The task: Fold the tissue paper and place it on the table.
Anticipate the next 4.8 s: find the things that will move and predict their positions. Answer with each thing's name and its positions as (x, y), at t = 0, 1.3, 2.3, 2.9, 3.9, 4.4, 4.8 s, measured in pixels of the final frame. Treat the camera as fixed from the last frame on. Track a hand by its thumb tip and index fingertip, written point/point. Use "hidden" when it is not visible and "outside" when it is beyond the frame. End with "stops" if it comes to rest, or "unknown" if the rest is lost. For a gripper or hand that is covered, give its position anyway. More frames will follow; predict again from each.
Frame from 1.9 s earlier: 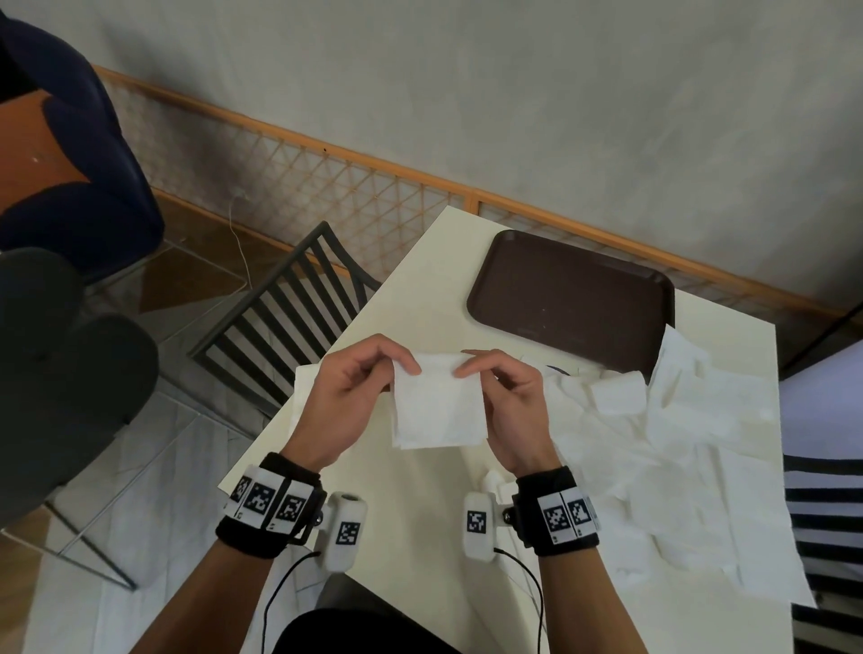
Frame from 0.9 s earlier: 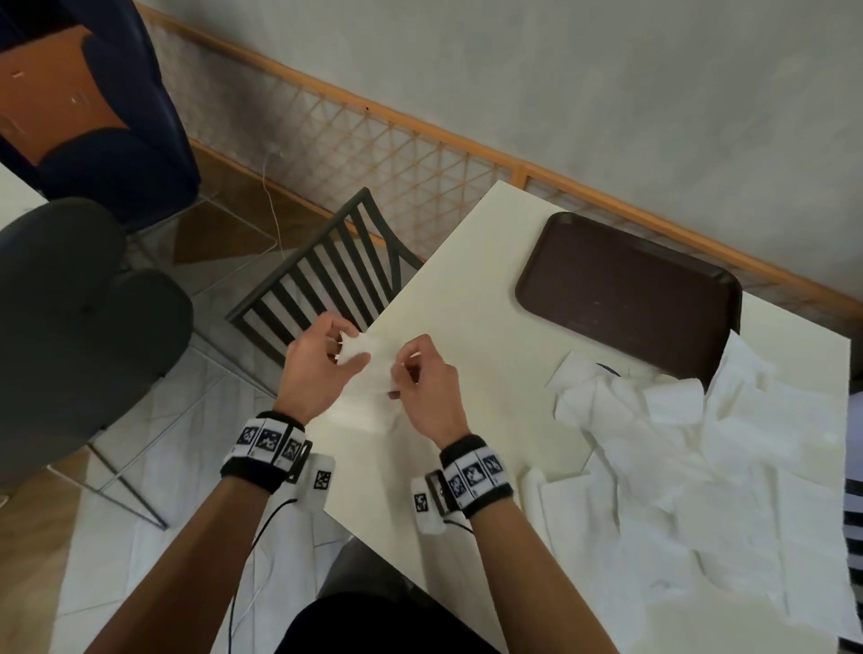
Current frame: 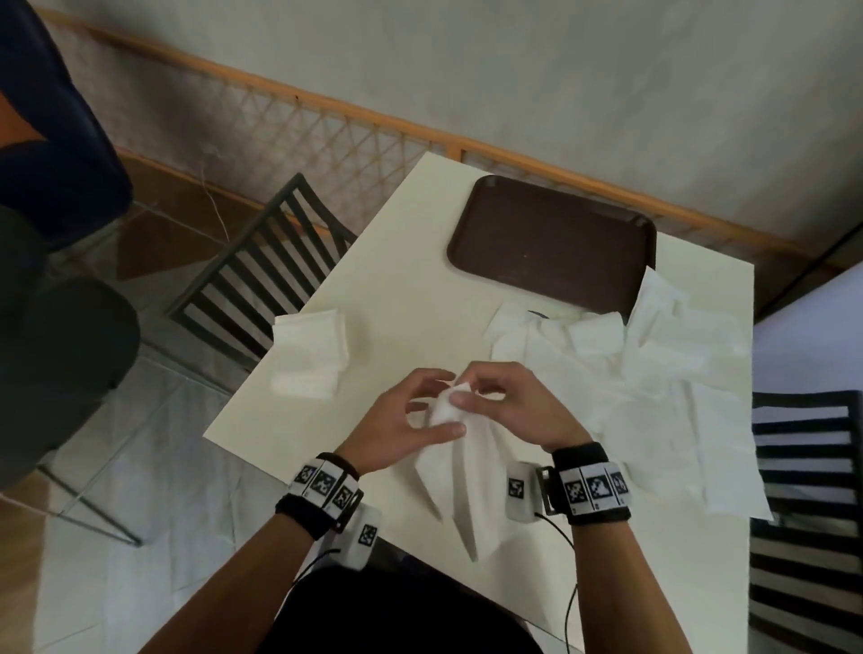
white tissue paper: (448, 452) (404, 348) (315, 334) (302, 338) (302, 338) (302, 338) hidden
white tissue paper: (483, 492) (454, 477) (475, 480) (435, 391) (435, 363) (396, 377) (321, 325)
left hand: (463, 427)/(454, 384) (363, 309)/(387, 325) (343, 356)/(340, 337) (424, 361)/(419, 371) (385, 329)/(402, 341) (394, 324)/(383, 358) (312, 313)/(298, 312)
right hand: (453, 396)/(461, 403) (461, 298)/(435, 300) (470, 430)/(474, 417) (467, 370)/(485, 364) (466, 348)/(459, 346) (419, 320)/(424, 348) (347, 330)/(359, 330)

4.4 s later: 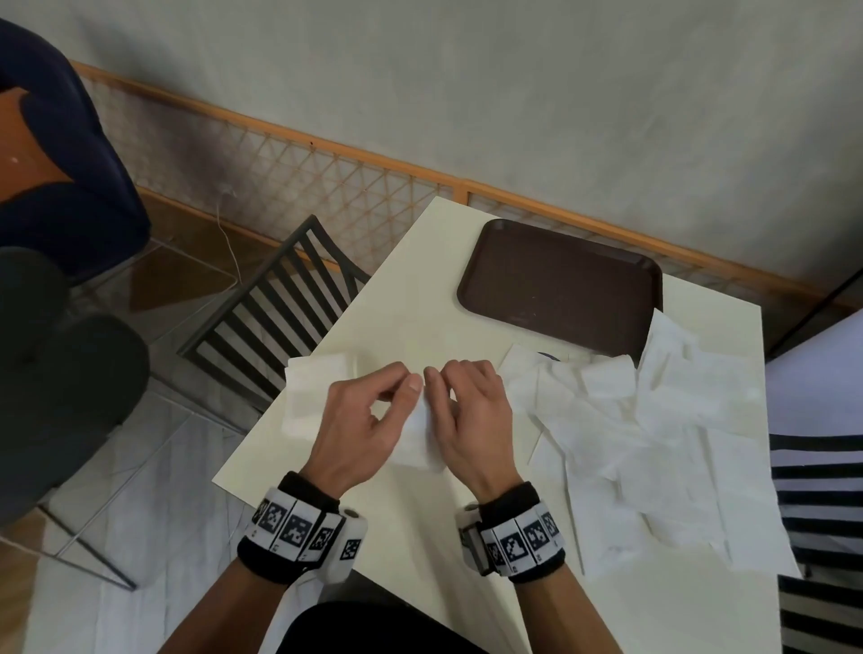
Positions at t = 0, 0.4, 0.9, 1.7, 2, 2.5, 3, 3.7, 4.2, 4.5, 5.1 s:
white tissue paper: (417, 432) (341, 375) (326, 382) stops
white tissue paper: hidden hidden hidden (528, 427) (548, 434) (573, 425) (573, 446) (545, 419) (511, 443) (444, 364) (421, 378)
white tissue paper: hidden hidden hidden hidden hidden (512, 503) (512, 503) (512, 503) (512, 503) (512, 503) (509, 478)
left hand: (413, 376)/(402, 409) (329, 359)/(316, 359) (329, 395)/(323, 371) (495, 408)/(473, 382) (513, 418)/(505, 393) (519, 394)/(517, 391) (487, 388)/(515, 379) (463, 372)/(490, 388) (481, 387)/(476, 411) (423, 364)/(409, 352) (487, 428)/(478, 397)
right hand: (437, 370)/(441, 397) (363, 375)/(375, 376) (457, 394)/(469, 369) (540, 407)/(549, 417) (538, 414)/(541, 422) (552, 427)/(555, 402) (565, 389)/(555, 406) (523, 392)/(537, 388) (495, 364)/(496, 402) (516, 368)/(522, 396) (491, 449)/(502, 443)

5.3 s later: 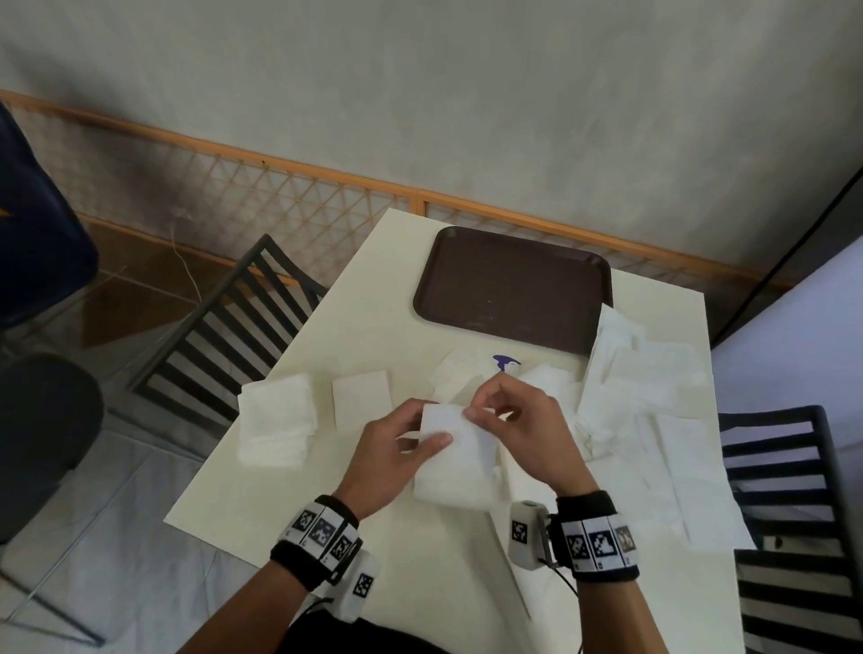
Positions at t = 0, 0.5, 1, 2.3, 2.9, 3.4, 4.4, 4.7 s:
white tissue paper: (456, 456) (471, 409) (488, 411) (347, 399) (345, 374) (335, 383) stops
white tissue paper: hidden (448, 475) (448, 475) hidden hidden (441, 465) (429, 403) (430, 425)
left hand: (447, 434)/(444, 418) (440, 369)/(446, 371) (430, 385)/(446, 385) (391, 395)/(387, 397) (349, 390)/(355, 373) (417, 452)/(411, 430) (420, 391)/(417, 390) (388, 382)/(409, 386)
right hand: (469, 412)/(479, 412) (461, 416)/(462, 394) (487, 396)/(483, 379) (402, 382)/(422, 414) (383, 392)/(381, 386) (454, 455)/(453, 450) (453, 397)/(446, 392) (463, 410)/(456, 402)

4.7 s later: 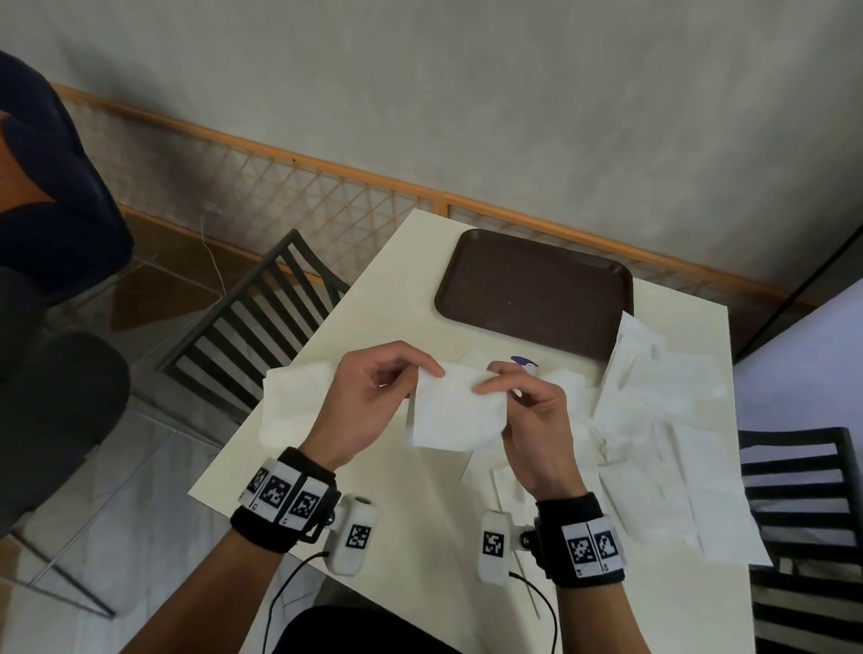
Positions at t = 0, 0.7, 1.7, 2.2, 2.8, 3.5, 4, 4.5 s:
white tissue paper: (457, 407) (427, 411) (387, 378) (379, 366) (379, 366) (379, 366) hidden hidden
white tissue paper: hidden hidden (470, 392) (469, 376) (482, 359) (455, 427) (397, 367) (385, 379)
left hand: (413, 370)/(433, 375) (426, 383)/(429, 393) (388, 405)/(386, 379) (445, 403)/(428, 372) (442, 357)/(448, 353) (419, 387)/(437, 403) (384, 370)/(379, 356) (373, 396)/(373, 371)
right hand: (483, 402)/(478, 393) (452, 359)/(454, 395) (479, 366)/(495, 350) (483, 362)/(492, 368) (496, 357)/(488, 343) (488, 350)/(468, 363) (417, 372)/(432, 368) (447, 381)/(448, 368)

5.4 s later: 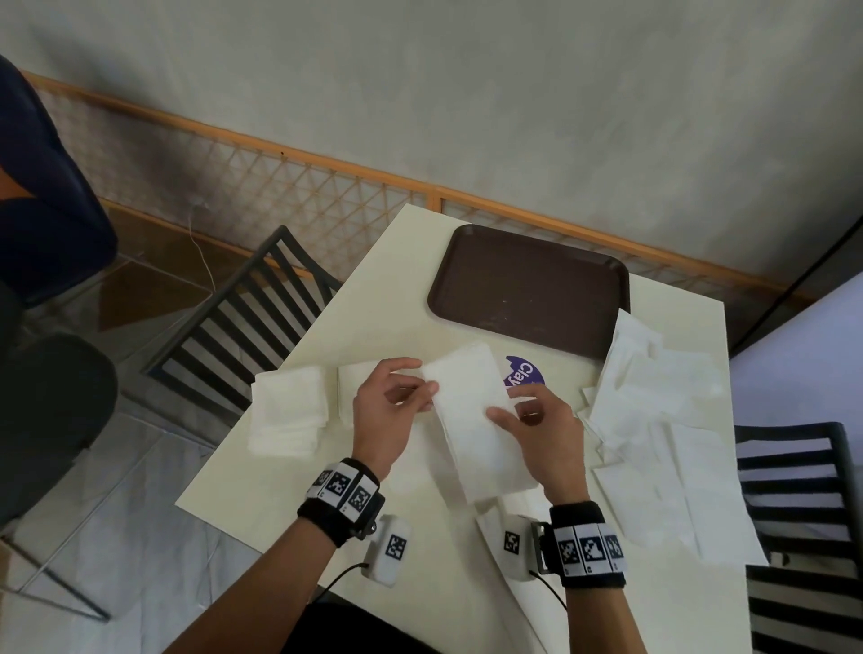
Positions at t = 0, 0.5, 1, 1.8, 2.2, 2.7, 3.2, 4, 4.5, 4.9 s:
white tissue paper: (479, 421) (505, 450) (474, 440) (426, 458) (405, 475) (413, 503) (413, 503) (413, 503) (413, 503) (399, 483)
white tissue paper: hidden hidden hidden (486, 426) (461, 447) (432, 421) (406, 404) (364, 372) (342, 383) (341, 389)
left hand: (433, 385)/(418, 368) (439, 423)/(435, 424) (449, 400)/(443, 402) (378, 408)/(384, 425) (356, 425)/(353, 439) (431, 404)/(424, 371) (376, 355)/(375, 393) (355, 365)/(354, 401) (338, 413)/(337, 409) (380, 464)/(362, 446)
right hand: (489, 407)/(508, 401) (497, 434)/(506, 442) (503, 422)/(515, 437) (477, 462)/(475, 469) (481, 449)/(482, 443) (476, 389)/(467, 389) (455, 381)/(454, 375) (421, 344)/(430, 375) (382, 372)/(383, 369) (403, 427)/(422, 421)

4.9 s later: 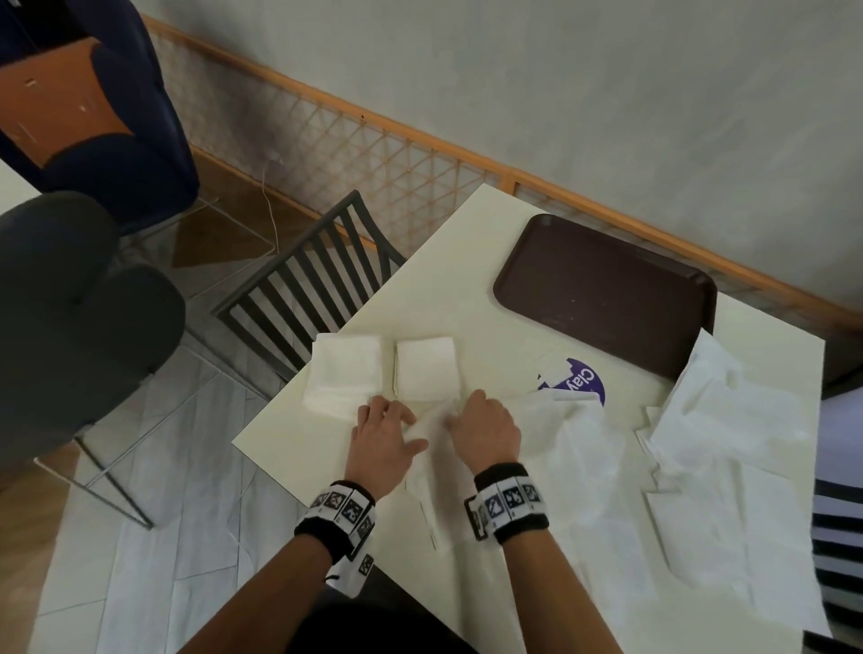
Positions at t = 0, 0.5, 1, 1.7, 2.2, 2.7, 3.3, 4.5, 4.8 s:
white tissue paper: (442, 465) (456, 408) (469, 412) (440, 478) (413, 417) (424, 371) (424, 364) (424, 364) hidden
white tissue paper: hidden hidden (436, 488) (436, 488) (436, 488) (436, 488) (453, 449) (427, 466) (413, 387)
left hand: (425, 443)/(410, 422) (446, 421)/(440, 398) (432, 393)/(444, 388) (412, 433)/(434, 450) (404, 374)/(395, 394) (428, 463)/(414, 423) (435, 412)/(416, 377) (430, 402)/(431, 426) (414, 367)/(397, 370)
right hand: (453, 411)/(472, 409) (488, 388)/(493, 394) (491, 408)/(484, 388) (490, 397)/(474, 407) (445, 385)/(469, 394) (453, 370)/(457, 361) (465, 439)/(484, 449) (450, 392)/(455, 423) (460, 369)/(476, 383)

